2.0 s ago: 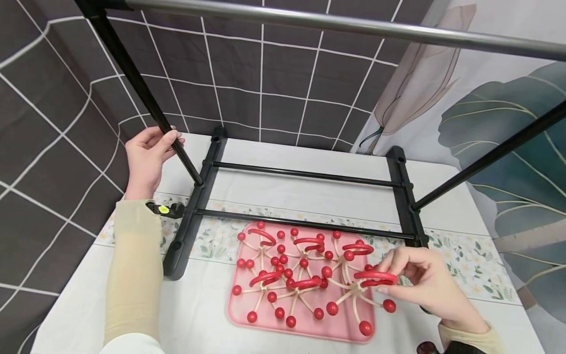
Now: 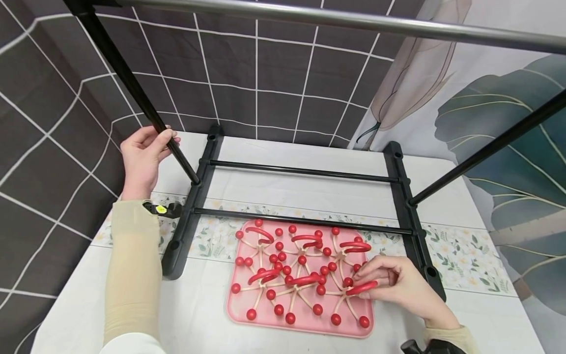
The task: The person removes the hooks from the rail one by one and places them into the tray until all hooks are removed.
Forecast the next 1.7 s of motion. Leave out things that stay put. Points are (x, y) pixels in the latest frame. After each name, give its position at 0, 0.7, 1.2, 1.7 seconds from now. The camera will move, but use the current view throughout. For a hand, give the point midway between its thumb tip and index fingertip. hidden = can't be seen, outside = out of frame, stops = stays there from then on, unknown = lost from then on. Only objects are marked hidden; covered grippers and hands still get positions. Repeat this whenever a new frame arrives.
right hand: (366, 287) (360, 291) (402, 265) unknown

